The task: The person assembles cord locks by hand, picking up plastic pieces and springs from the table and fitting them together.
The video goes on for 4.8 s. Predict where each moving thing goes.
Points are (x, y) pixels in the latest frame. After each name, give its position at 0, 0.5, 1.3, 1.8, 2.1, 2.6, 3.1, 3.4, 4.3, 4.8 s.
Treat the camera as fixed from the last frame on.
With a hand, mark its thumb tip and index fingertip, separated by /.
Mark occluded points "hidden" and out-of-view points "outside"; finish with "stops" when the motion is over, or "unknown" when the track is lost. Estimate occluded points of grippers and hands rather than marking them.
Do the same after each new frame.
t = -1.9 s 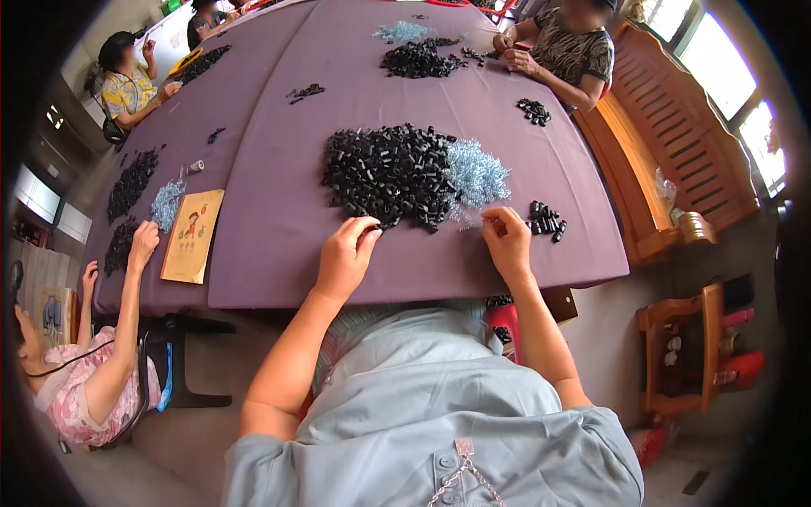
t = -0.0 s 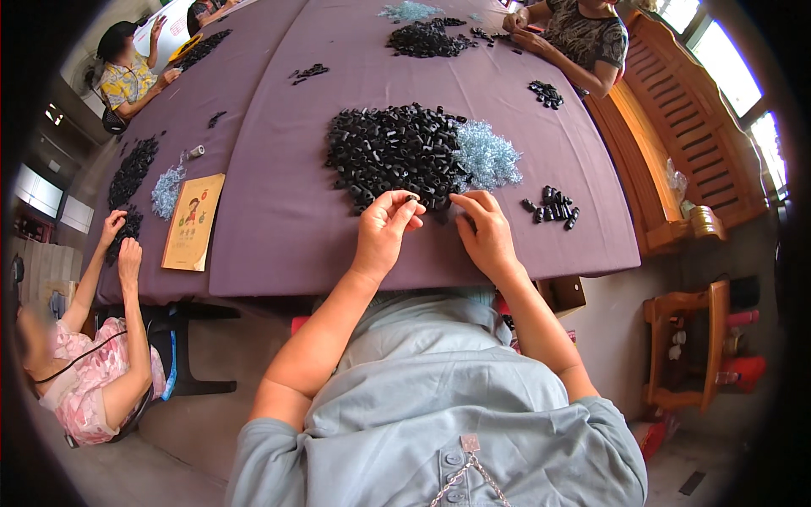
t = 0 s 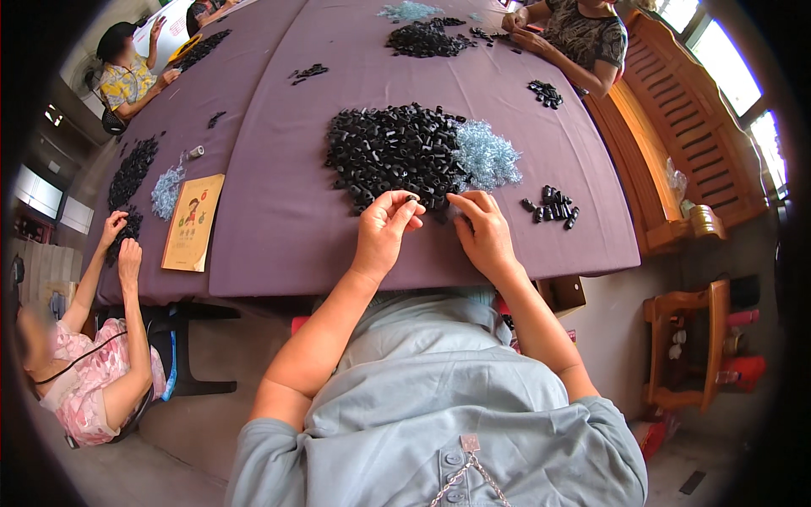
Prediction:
black cord lock barrel: (413, 199) (416, 199) (419, 201) (428, 208) (428, 208) (433, 215) (439, 220) (439, 221) (436, 217) (444, 213)
black cord lock plunger: hidden hidden hidden (438, 230) (450, 220) (452, 213) (446, 216) (446, 218) (441, 217) hidden
left hand: (413, 203)/(416, 200) (416, 205)/(419, 202) (418, 207)/(421, 203) (428, 217)/(432, 208) (427, 216)/(432, 206) (432, 222)/(437, 213) (440, 229)/(445, 220) (441, 230)/(445, 220) (439, 224)/(441, 218) (439, 218)/(448, 217)
right hand: (461, 220)/(453, 200) (455, 223)/(445, 208) (447, 230)/(438, 215) (445, 238)/(440, 224) (451, 228)/(448, 216) (456, 216)/(453, 207) (449, 220)/(447, 211) (451, 222)/(447, 213) (448, 219)/(441, 210) (440, 233)/(439, 203)

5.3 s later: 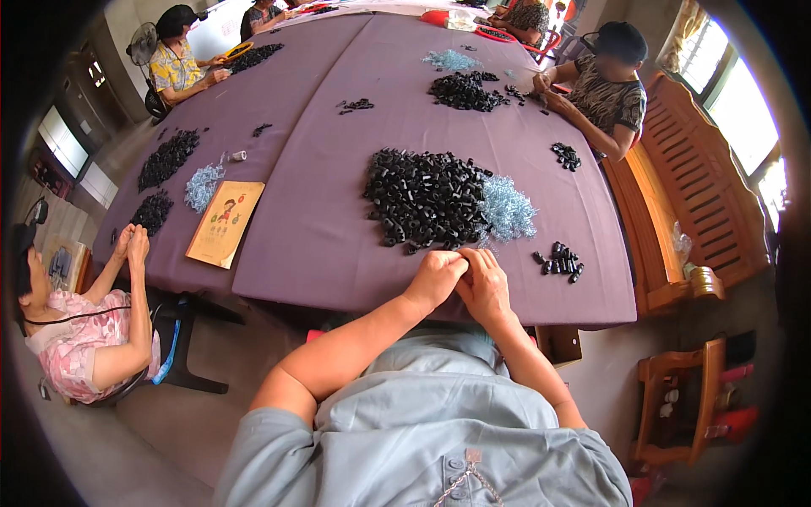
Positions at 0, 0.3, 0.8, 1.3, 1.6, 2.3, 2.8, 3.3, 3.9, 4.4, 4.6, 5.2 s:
black cord lock barrel: hidden hidden hidden hidden hidden hidden (470, 264) (570, 250) hidden hidden hidden hidden
left hand: (465, 262)/(472, 272) (466, 258)/(467, 267) (470, 258)/(479, 268) (465, 261)/(473, 271) (463, 259)/(470, 269) (463, 258)/(468, 271) (450, 254)/(462, 264) (419, 238)/(441, 247) (422, 242)/(441, 246) (446, 269)/(457, 253) (438, 260)/(448, 247) (450, 266)/(458, 259)
right hand: (455, 278)/(460, 254) (458, 275)/(461, 252) (456, 275)/(464, 252) (454, 278)/(462, 253) (452, 275)/(460, 250) (452, 276)/(459, 251) (457, 270)/(465, 249) (561, 248)/(569, 242) (539, 256)/(542, 241) (546, 252)/(550, 239) (525, 252)/(527, 241) (490, 265)/(492, 258)

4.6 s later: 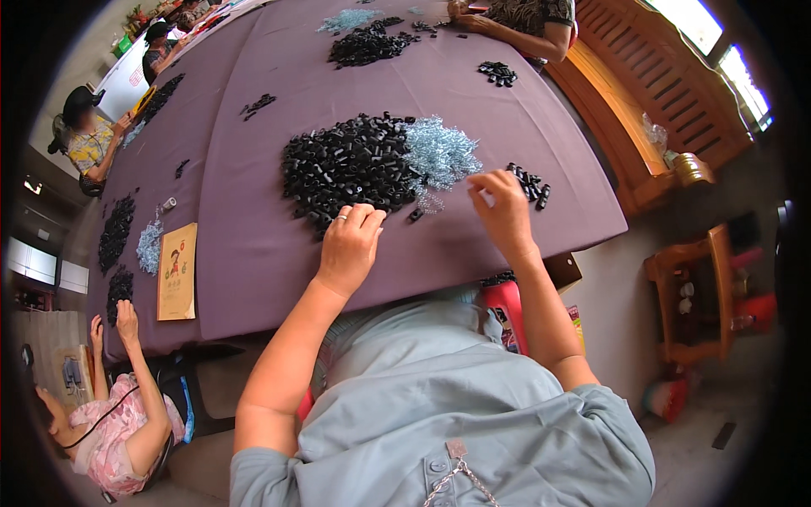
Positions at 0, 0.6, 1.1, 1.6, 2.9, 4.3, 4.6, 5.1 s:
black cord lock barrel: (416, 215) (397, 222) (380, 229) (395, 237) (323, 250) (393, 240) stops
small metal spring: hidden hidden (447, 209) (405, 233) hidden hidden hidden hidden
black cord lock plunger: hidden hidden hidden hidden (351, 234) (399, 232) stops
left hand: (383, 233)/(386, 216) (397, 235)/(403, 225) (380, 230)/(386, 221) (390, 239)/(391, 232) (324, 252)/(324, 248) (392, 246)/(394, 235) stops
right hand: (476, 193)/(474, 180) (441, 219)/(440, 211) (451, 213)/(449, 203) (415, 234)/(416, 228) (355, 239)/(351, 233) (401, 234)/(395, 228) stops

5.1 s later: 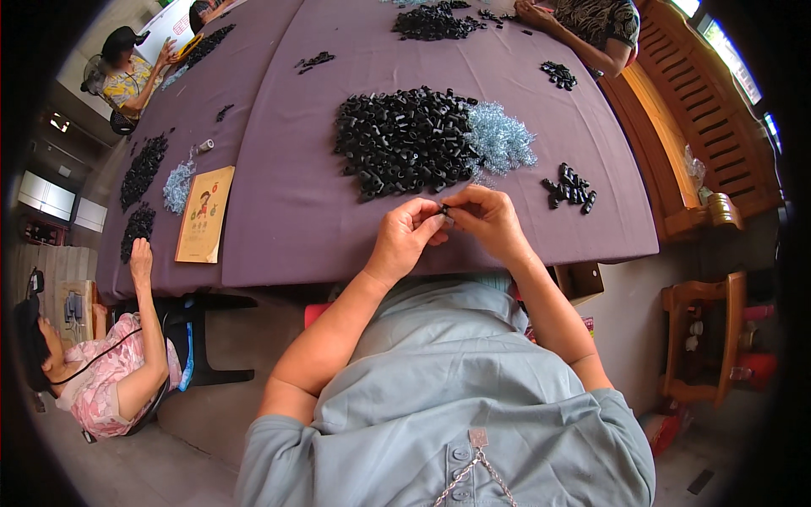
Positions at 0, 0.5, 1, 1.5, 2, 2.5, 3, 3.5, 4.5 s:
left hand: (440, 217)/(444, 211) (440, 213)/(443, 210) (451, 206)/(460, 201) (444, 204)/(453, 200) (449, 203)/(461, 207) (459, 197)/(472, 206) (465, 197)/(480, 215) (458, 199)/(473, 207) (459, 200)/(475, 216)
right hand: (450, 213)/(444, 207) (450, 211)/(445, 203) (440, 226)/(437, 187) (439, 222)/(439, 189) (445, 223)/(442, 194) (448, 220)/(445, 193) (457, 216)/(452, 191) (452, 217)/(447, 192) (454, 215)/(444, 190)

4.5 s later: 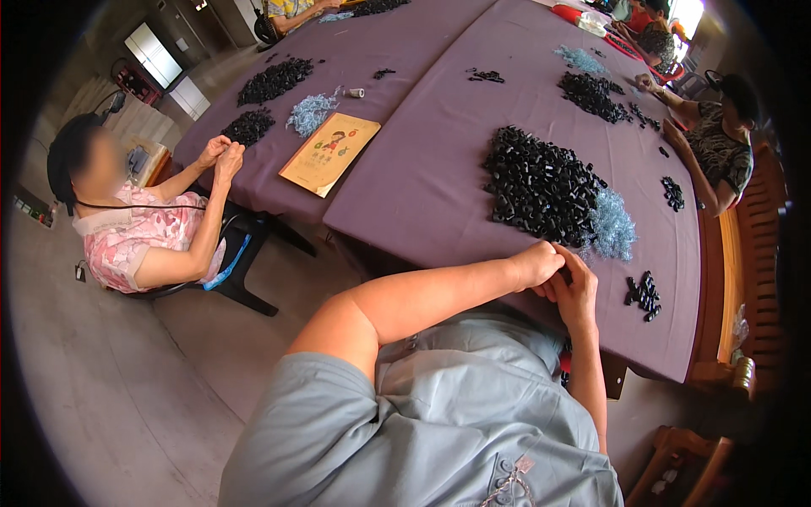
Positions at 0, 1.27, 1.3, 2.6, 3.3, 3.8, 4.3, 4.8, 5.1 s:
black cord lock barrel: hidden hidden hidden (550, 269) (547, 270) (551, 266) (584, 259) (651, 281) hidden
left hand: (561, 261)/(566, 280) (552, 264)/(554, 281) (550, 264)/(553, 281) (547, 256)/(552, 270) (547, 258)/(549, 271) (551, 254)/(552, 271) (546, 240)/(549, 259) (500, 134)/(489, 122) (538, 152)/(526, 133)
right hand: (553, 272)/(556, 247) (539, 276)/(552, 239) (540, 276)/(552, 239) (535, 272)/(545, 252) (534, 273)/(545, 253) (537, 270)/(546, 255) (573, 261)/(581, 253) (642, 272)/(655, 259) (593, 175)/(604, 163)

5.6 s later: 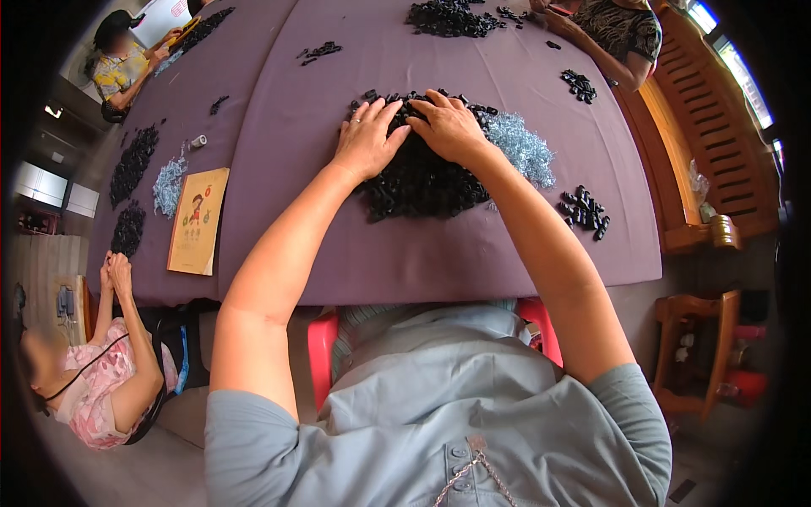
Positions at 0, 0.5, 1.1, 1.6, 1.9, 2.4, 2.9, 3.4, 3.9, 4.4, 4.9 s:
large pile of black plastic pieces: (418, 160) (414, 165) (412, 177) (418, 173) (422, 168) (427, 170) (423, 162) stops
left hand: (404, 131)/(393, 102) (392, 162)/(381, 124) (359, 169)/(337, 139) (406, 148)/(382, 119) (436, 183)/(422, 139) (422, 160)/(414, 132) (459, 194)/(467, 176) (480, 217)/(489, 207) (482, 222)/(491, 210) (485, 215)/(486, 204) (491, 213)/(493, 204)
right hand: (407, 122)/(411, 102) (397, 150)/(401, 120) (406, 156)/(406, 120) (526, 194)/(523, 183) (513, 221)/(512, 209) (509, 230)/(506, 213) (509, 226)/(505, 214) (514, 230)/(513, 213) (501, 235)/(508, 215) (505, 233)/(509, 218) (505, 229)/(509, 213)

